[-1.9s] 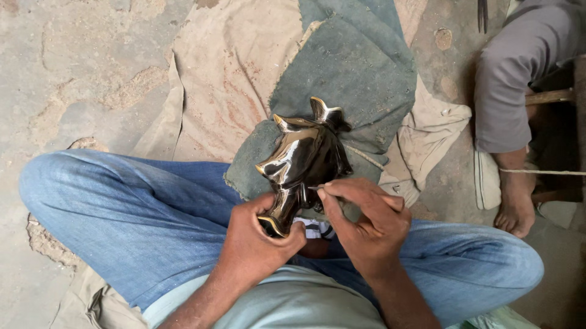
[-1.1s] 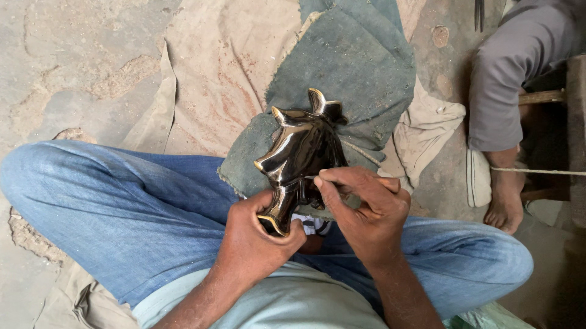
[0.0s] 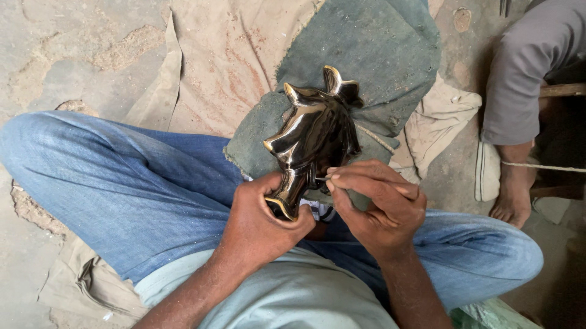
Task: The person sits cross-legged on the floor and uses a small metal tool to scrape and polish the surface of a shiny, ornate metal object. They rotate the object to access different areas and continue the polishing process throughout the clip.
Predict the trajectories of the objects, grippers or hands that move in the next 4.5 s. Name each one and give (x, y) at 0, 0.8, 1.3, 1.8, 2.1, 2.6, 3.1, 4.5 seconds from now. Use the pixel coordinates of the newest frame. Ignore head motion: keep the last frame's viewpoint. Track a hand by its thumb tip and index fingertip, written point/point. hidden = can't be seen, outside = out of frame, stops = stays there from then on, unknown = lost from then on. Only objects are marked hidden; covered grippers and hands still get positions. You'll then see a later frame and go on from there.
shiny ornate black and gold metal vase: (311, 137) (306, 139) (312, 139) (323, 135) (322, 133) (318, 136) (322, 141) (337, 141)
small thin metal scraping tool: (346, 180) (343, 187) (349, 190) (361, 162) (359, 159) (352, 164) (358, 181) (406, 134)
left hand: (306, 208)/(297, 207) (303, 210)/(296, 207) (306, 210)/(298, 209) (315, 203)/(308, 197) (316, 202)/(307, 197) (311, 203)/(307, 195) (315, 207)/(314, 195) (359, 207)/(343, 200)
right hand: (330, 185)/(337, 179) (323, 191)/(331, 187) (331, 194)/(338, 189) (350, 166)/(361, 157) (347, 161)/(357, 151) (342, 166)/(351, 158) (344, 182)/(352, 178) (398, 138)/(409, 127)

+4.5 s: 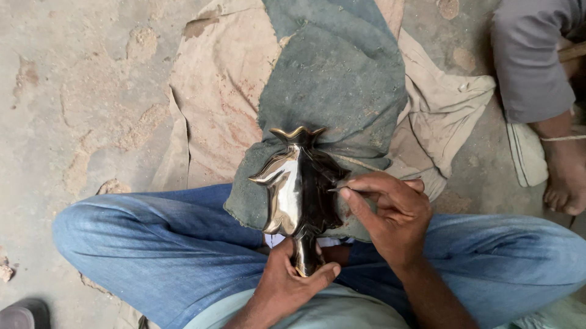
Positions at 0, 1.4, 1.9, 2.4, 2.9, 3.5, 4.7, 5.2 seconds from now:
shiny ornate black and gold metal vase: (300, 196) (301, 206) (333, 232) (336, 186) (310, 186) (326, 186) (294, 172) (291, 188)
small thin metal scraping tool: (355, 188) (345, 250) (410, 254) (397, 207) (381, 210) (411, 211) (347, 159) (336, 166)
left hand: (335, 270)/(318, 261) (330, 315)/(332, 265) (326, 256)/(342, 187) (314, 215)/(342, 150) (319, 221)/(301, 158) (346, 201)/(319, 143) (296, 110)/(279, 117) (294, 128)/(274, 134)
right hand: (347, 193)/(355, 181) (347, 250)/(356, 241) (403, 252)/(412, 252) (386, 207)/(398, 200) (374, 213)/(385, 202) (406, 215)/(413, 207) (339, 158)/(344, 149) (330, 166)/(332, 160)

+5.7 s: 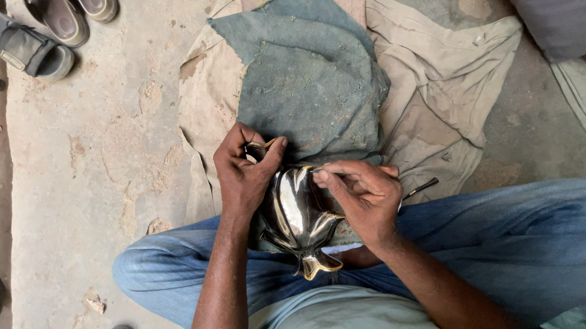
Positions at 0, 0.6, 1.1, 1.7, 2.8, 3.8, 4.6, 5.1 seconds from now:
shiny ornate black and gold metal vase: (293, 208) (297, 216) (309, 222) (303, 211) (288, 215) (284, 235) (306, 216) (300, 221)
small thin metal scraping tool: (336, 172) (343, 195) (362, 218) (343, 182) (339, 213) (352, 209) (364, 195) (356, 202)
left hand: (282, 141)/(262, 153) (286, 147)/(266, 158) (296, 151)/(276, 164) (291, 142)/(273, 154) (280, 145)/(259, 159) (331, 158)/(337, 146) (356, 158)/(349, 142) (350, 164)/(346, 142)
right hand: (325, 175)/(326, 166) (333, 199)/(334, 193) (349, 221)/(352, 217) (329, 184)/(333, 176) (327, 215)/(326, 211) (340, 211)/(345, 203) (351, 201)/(356, 194) (347, 207)/(350, 200)

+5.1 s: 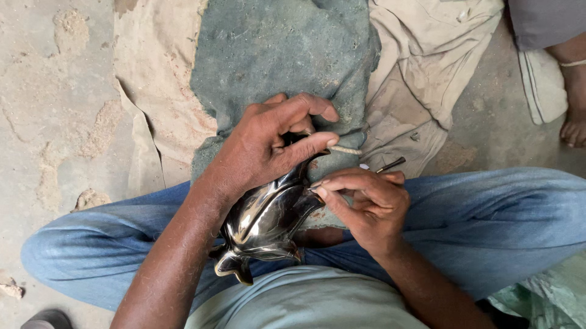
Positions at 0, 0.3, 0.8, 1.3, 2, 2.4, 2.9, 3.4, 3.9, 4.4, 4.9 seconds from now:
shiny ornate black and gold metal vase: (268, 208) (264, 207) (245, 201) (255, 215) (253, 225) (254, 226) (247, 222) (241, 223) (241, 227) (236, 225) (235, 228)
small thin metal scraping tool: (333, 186) (331, 182) (315, 169) (326, 186) (329, 209) (331, 210) (316, 195) (307, 197) (307, 203) (303, 208) (306, 216)
left hand: (333, 145)/(329, 117) (331, 145)/(327, 115) (313, 137)/(308, 106) (320, 149)/(315, 116) (318, 158)/(312, 128) (319, 158)/(313, 128) (314, 155)/(308, 124) (310, 157)/(304, 125) (311, 160)/(305, 127) (303, 159)/(297, 128) (303, 163)/(296, 131)
right hand: (321, 192)/(327, 184) (318, 191)/(321, 184) (308, 190)/(306, 178) (321, 204)/(321, 195) (317, 218)/(321, 216) (320, 217)/(322, 214) (303, 200)/(307, 194) (296, 200)/(299, 196) (297, 213)/(298, 205) (293, 216)/(295, 212) (292, 224)/(295, 221)

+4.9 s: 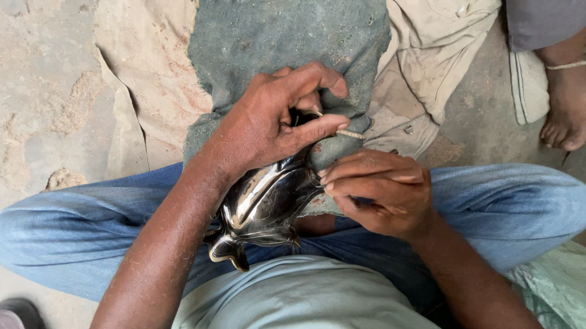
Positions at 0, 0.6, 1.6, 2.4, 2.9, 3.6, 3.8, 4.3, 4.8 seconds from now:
shiny ornate black and gold metal vase: (266, 194) (259, 196) (241, 191) (229, 218) (229, 219) (215, 219) (214, 220) (209, 231) (211, 234)
small thin metal scraping tool: (343, 183) (338, 189) (334, 206) (317, 215) (299, 220) (277, 213) (275, 215) (272, 234) (275, 243)
left hand: (344, 126)/(340, 91) (336, 128)/(332, 94) (207, 142)/(181, 122) (164, 152)/(166, 143) (165, 166)/(160, 158) (151, 166)/(149, 159) (148, 168)/(145, 160) (141, 179)/(139, 172) (144, 181)/(143, 175)
right hand: (326, 192)/(332, 188) (326, 195)/(329, 194) (322, 209)/(330, 206) (304, 218)/(312, 204) (279, 218)/(289, 210) (263, 213)/(267, 206) (259, 215)/(261, 208) (257, 232)/(261, 226) (265, 244)/(265, 242)

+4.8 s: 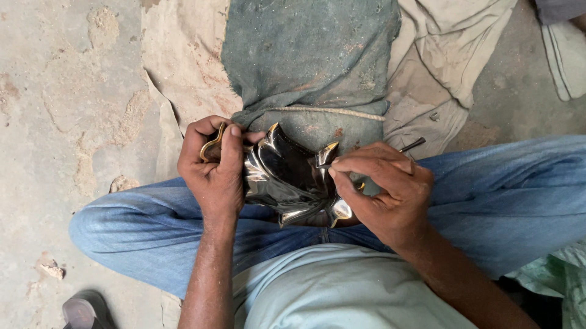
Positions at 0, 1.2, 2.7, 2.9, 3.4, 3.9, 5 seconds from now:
shiny ornate black and gold metal vase: (284, 175) (294, 181) (294, 176) (296, 175) (291, 173) (285, 171) (289, 176)
small thin metal scraping tool: (346, 168) (358, 192) (360, 192) (364, 191) (355, 158) (344, 152) (345, 178)
left hand: (232, 129)/(229, 126) (241, 131)/(241, 129) (245, 126)/(244, 123) (248, 125)/(245, 121) (242, 123)/(239, 117) (237, 122)/(234, 116) (238, 127)/(235, 123)
right hand: (336, 173)/(339, 165) (345, 195)/(353, 193) (349, 196)/(355, 191) (352, 193)/(360, 187) (339, 161)/(345, 151) (330, 156)/(333, 146) (337, 182)/(338, 175)

